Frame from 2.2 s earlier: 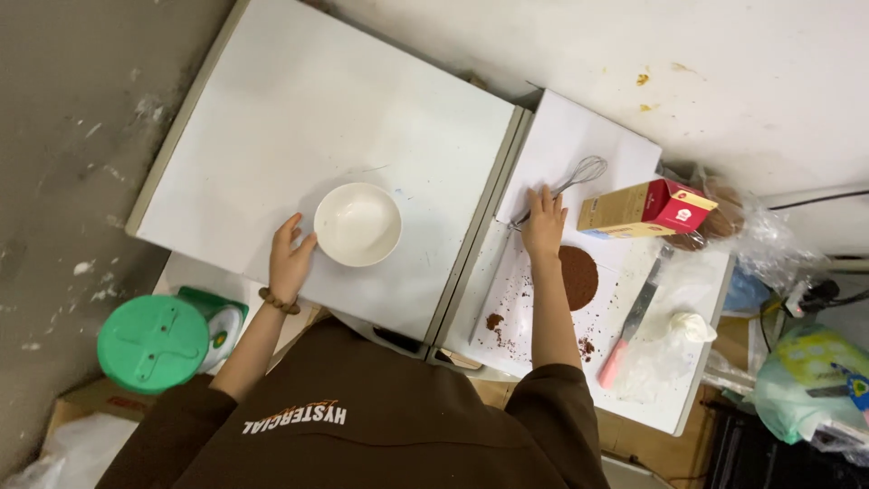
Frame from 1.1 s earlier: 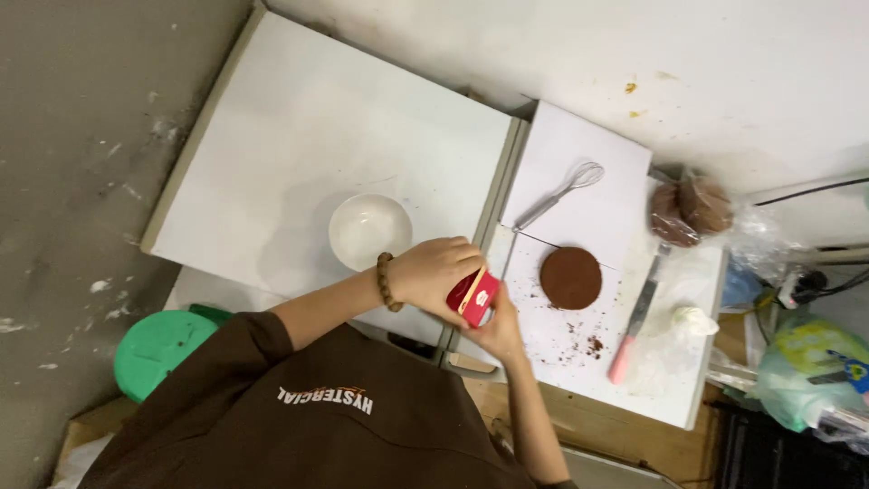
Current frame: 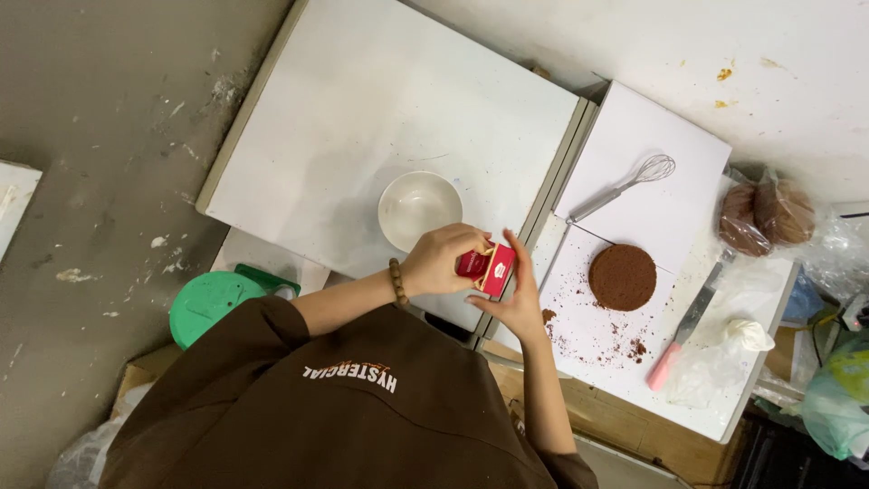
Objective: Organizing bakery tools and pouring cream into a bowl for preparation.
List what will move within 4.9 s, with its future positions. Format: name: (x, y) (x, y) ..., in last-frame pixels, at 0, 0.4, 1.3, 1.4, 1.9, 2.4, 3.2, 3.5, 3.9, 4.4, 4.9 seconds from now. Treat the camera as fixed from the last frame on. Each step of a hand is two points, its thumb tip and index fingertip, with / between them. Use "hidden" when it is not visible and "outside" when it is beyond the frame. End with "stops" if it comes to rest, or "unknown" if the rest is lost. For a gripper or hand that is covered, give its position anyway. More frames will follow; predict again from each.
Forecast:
red and yellow cream carton: (489, 268) (492, 268) (492, 269) (494, 270) (492, 274) (494, 273) (491, 273) (489, 274) (489, 279) (483, 286) (481, 291)
left hand: (483, 275)/(481, 252) (484, 279)/(491, 254) (503, 252)/(502, 253) (505, 252)/(506, 254) (518, 256)/(517, 256) (492, 281)/(488, 274) (485, 287)/(495, 281) (490, 287)/(503, 274) (464, 297)/(467, 297) (462, 307)/(480, 261) (464, 301)/(469, 276)
right hand: (467, 294)/(505, 234) (489, 291)/(506, 245) (492, 273)/(502, 270) (497, 275)/(505, 277) (499, 308)/(523, 289) (489, 292)/(492, 251) (492, 289)/(492, 261) (496, 290)/(501, 273) (496, 291)/(505, 286) (479, 308)/(507, 278) (463, 311)/(494, 264)

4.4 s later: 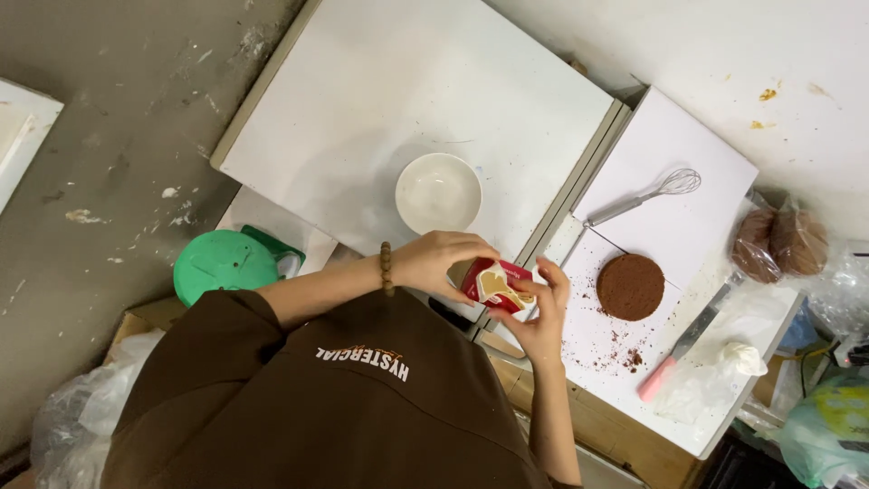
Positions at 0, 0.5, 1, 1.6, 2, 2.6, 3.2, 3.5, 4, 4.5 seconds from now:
red and yellow cream carton: (496, 285) (491, 289) (493, 287) (489, 289) (489, 284) (490, 269) (485, 272) (485, 271) (481, 270) (477, 272)
left hand: (472, 304)/(496, 260) (473, 298)/(482, 273) (474, 266)/(470, 253) (478, 253)/(473, 250) (454, 294)/(504, 240) (469, 306)/(489, 247) (470, 324)/(498, 287) (471, 323)/(498, 297) (468, 318)/(498, 286) (464, 318)/(492, 282)
right hand: (487, 306)/(520, 280) (469, 307)/(506, 264) (460, 300)/(508, 268) (459, 297)/(506, 272) (457, 303)/(516, 264) (479, 288)/(521, 254) (469, 264)/(503, 234) (466, 259)/(504, 231) (463, 256)/(499, 233) (457, 255)/(494, 237)

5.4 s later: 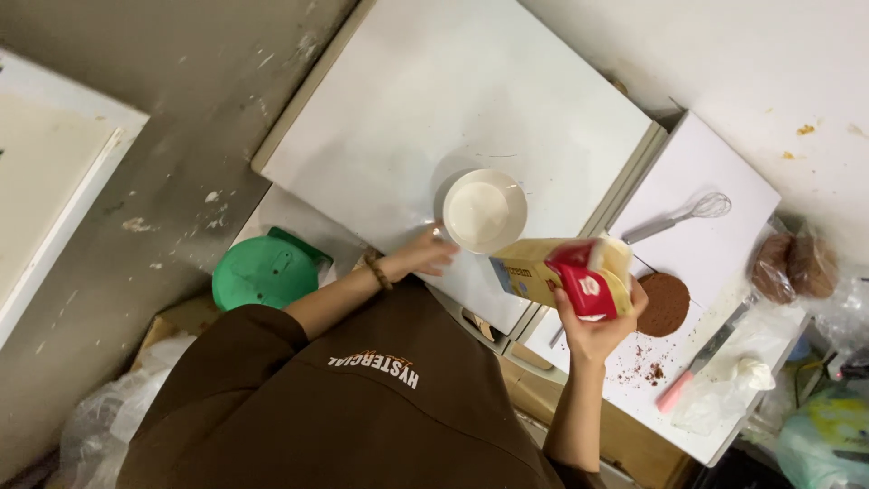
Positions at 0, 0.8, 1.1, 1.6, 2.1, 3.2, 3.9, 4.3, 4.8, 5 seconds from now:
white bowl: (485, 211) (736, 273) (727, 263) (722, 256) stops
red and yellow cream carton: (568, 274) (658, 449) (674, 471) (719, 440) (792, 386) outside (559, 164) (532, 136) (540, 154) (541, 145)
white chest freezer lid: (455, 147) (455, 147) (455, 147) (455, 147) (455, 147) (669, 78) (627, 6) stops
left hand: (459, 254)/(449, 229) (705, 243)/(686, 229) (710, 242)/(688, 228) (512, 319)/(490, 315) (476, 339)/(464, 325) (838, 319)/outside (376, 225)/(361, 201) (370, 233)/(362, 212) (389, 241)/(386, 219) (393, 242)/(389, 222)
right hand: (557, 291)/(621, 274) (647, 457)/(704, 465) (659, 476)/(717, 483) (721, 447)/(766, 440) (781, 366)/(812, 340) outside (552, 174)/(596, 153) (519, 140)/(547, 134) (525, 158)/(555, 156) (526, 145)/(554, 149)

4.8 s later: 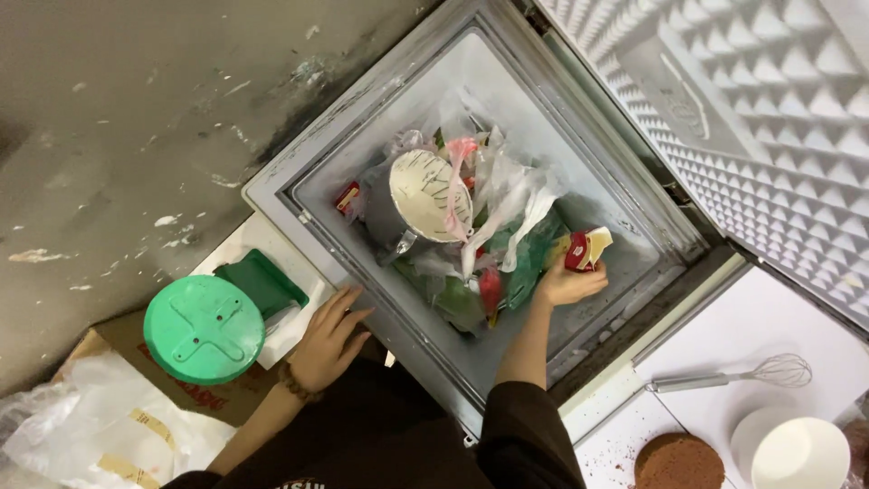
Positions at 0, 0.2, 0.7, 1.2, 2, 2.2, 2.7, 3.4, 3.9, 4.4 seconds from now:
clear piping bag of white cream: (494, 213) (494, 213) (494, 213) (494, 206) (564, 427) outside outside outside outside outside
left hand: (367, 335)/(368, 310) (371, 337)/(373, 312) (384, 345)/(392, 323) (376, 339)/(384, 316) (555, 448)/(596, 394) outside outside outside outside outside
right hand: (563, 250)/(598, 259) (567, 234)/(598, 250) (555, 237)/(586, 259) (473, 236)/(484, 245) (489, 377)/(507, 356) (551, 450)/(562, 428) outside outside outside/(853, 453) outside

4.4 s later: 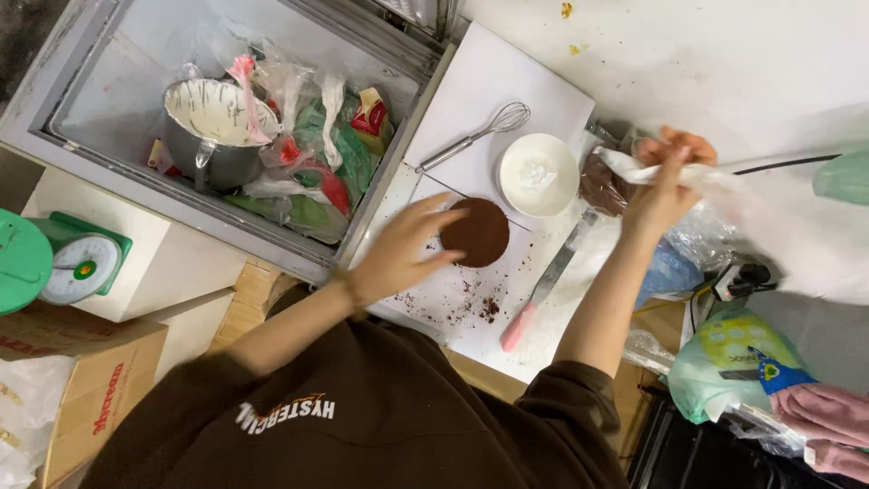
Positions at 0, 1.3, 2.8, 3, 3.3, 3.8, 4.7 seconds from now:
clear piping bag of white cream: (679, 177) (626, 252) (686, 194) (701, 196) (654, 232) (477, 172) (360, 91)
clear piping bag of white cream: (281, 187) (281, 187) hidden hidden hidden (287, 180) (293, 166)
left hand: (461, 260)/(464, 212) (627, 282)/(628, 277) unknown
right hand: (678, 145)/(687, 138) (569, 158)/(571, 131) (645, 161)/(644, 160) (649, 209)/(649, 222) (608, 255)/(610, 268) (441, 223)/(441, 222) (343, 138)/(359, 133)

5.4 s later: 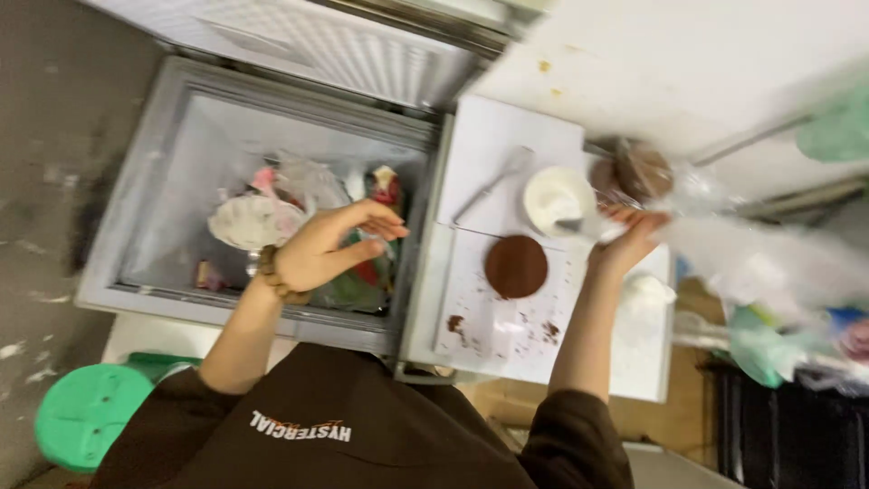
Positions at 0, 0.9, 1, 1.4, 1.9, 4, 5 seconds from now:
metal whisk: (494, 185) (494, 185) (494, 184) (496, 176) (567, 257) (637, 215) (614, 214)
white chest freezer lid: (319, 38) (319, 38) (319, 38) (319, 38) (319, 38) hidden (284, 231)
clear piping bag of white cream: (686, 242) (622, 175) (521, 176) (327, 212) (487, 136) (377, 238) hidden
left hand: (382, 252)/(396, 227) (359, 287)/(357, 261) (366, 287)/(357, 248) (341, 278)/(323, 245) (467, 207)/(447, 180) unknown
right hand: (656, 214)/(622, 223) (585, 187)/(555, 188) (507, 212)/(482, 206) (482, 206)/(475, 193) (569, 291)/(574, 281) (660, 212)/(652, 223) (631, 205)/(630, 216)

